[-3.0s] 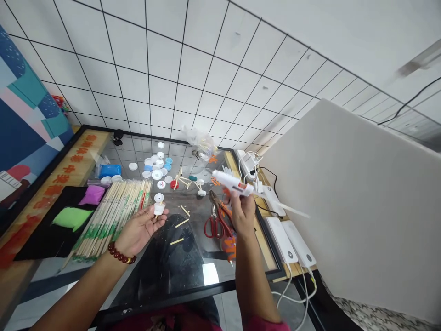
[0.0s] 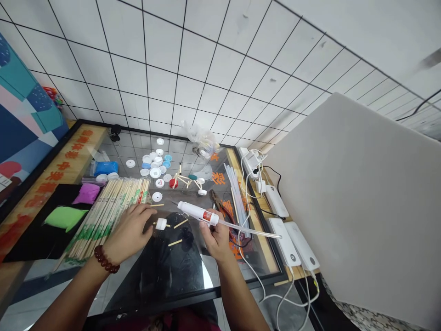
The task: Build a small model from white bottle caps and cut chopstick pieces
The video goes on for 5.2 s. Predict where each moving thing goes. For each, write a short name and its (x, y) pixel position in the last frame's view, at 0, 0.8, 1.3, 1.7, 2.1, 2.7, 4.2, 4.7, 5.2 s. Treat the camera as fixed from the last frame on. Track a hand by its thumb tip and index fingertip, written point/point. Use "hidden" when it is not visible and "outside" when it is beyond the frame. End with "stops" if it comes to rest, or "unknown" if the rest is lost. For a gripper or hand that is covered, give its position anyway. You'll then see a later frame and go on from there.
white hot glue gun: (199, 214) (186, 221) (186, 221) (187, 221) (186, 221) (186, 222) (187, 223) (193, 216) (224, 177)
white bottle-cap wheel on a stick axle: (161, 223) (159, 208) (160, 207) (159, 207) (158, 205) (159, 206) (158, 207) (150, 201) (157, 207)
left hand: (151, 225)/(159, 214) (153, 213)/(156, 213) (151, 213)/(156, 211) (152, 212)/(155, 211) (152, 211)/(154, 211) (152, 211)/(154, 211) (153, 208)/(151, 219) (145, 203)/(145, 214) (150, 208)/(151, 218)
right hand: (201, 223)/(202, 213) (190, 229)/(188, 222) (191, 230)/(189, 222) (190, 230)/(189, 222) (190, 230)/(189, 223) (190, 231)/(189, 222) (189, 233)/(188, 224) (197, 225)/(197, 215) (225, 182)/(225, 178)

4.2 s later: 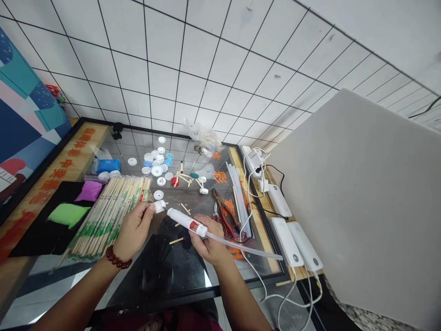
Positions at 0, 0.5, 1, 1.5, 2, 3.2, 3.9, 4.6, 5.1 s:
white hot glue gun: (188, 222) (194, 215) (226, 176) stops
white bottle-cap wheel on a stick axle: (159, 206) (151, 200) (158, 205) (162, 206) (172, 218) (178, 225) stops
left hand: (155, 206)/(152, 217) (146, 202)/(146, 213) (152, 207)/(152, 217) (155, 209)/(156, 213) (163, 220)/(166, 220) (174, 229)/(179, 218) (175, 229)/(175, 213) (175, 230)/(178, 218) (175, 228)/(178, 218)
right hand: (191, 232)/(189, 223) (198, 224)/(198, 214) (227, 181)/(227, 177) (224, 194)/(229, 186) (182, 218)/(179, 216) (182, 231)/(178, 217) (183, 228)/(179, 219) (182, 230)/(179, 218) (180, 232)/(180, 216)

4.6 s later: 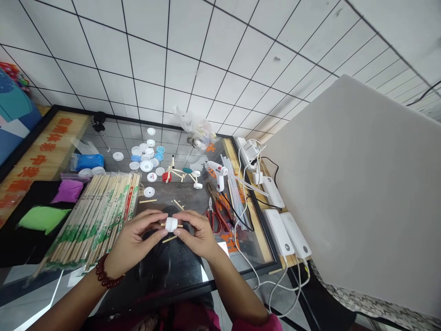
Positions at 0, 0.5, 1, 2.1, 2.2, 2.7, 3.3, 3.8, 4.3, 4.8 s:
left hand: (166, 231)/(169, 218) (166, 229)/(169, 217) (166, 229)/(171, 220) (167, 229)/(172, 214) (166, 227)/(171, 213) (168, 229)/(170, 209) (167, 229)/(171, 216) (170, 229)/(169, 213) (160, 224)/(161, 225) (160, 226)/(160, 229)

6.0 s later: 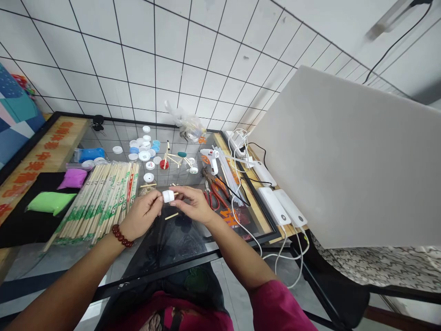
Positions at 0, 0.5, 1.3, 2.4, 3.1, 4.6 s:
white bottle-cap wheel on a stick axle: (168, 196) (170, 198) (166, 190) (160, 184) (168, 191) (166, 191)
left hand: (163, 198)/(160, 209) (162, 200)/(163, 204) (166, 197)/(164, 185) (160, 190)/(158, 179) (167, 199)/(166, 185) (167, 196)/(165, 187)
right hand: (170, 204)/(168, 190) (172, 197)/(173, 200) (175, 197)/(175, 195) (174, 203)/(174, 179) (169, 198)/(168, 190) (174, 192)/(168, 188)

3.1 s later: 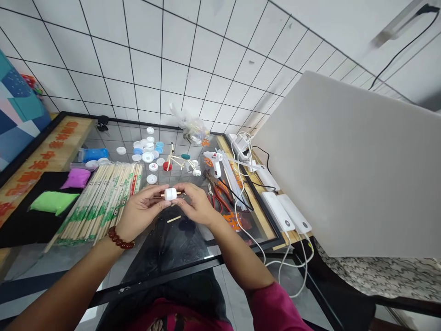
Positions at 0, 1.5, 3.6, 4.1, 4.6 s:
white bottle-cap wheel on a stick axle: (171, 194) (169, 194) (173, 206) stops

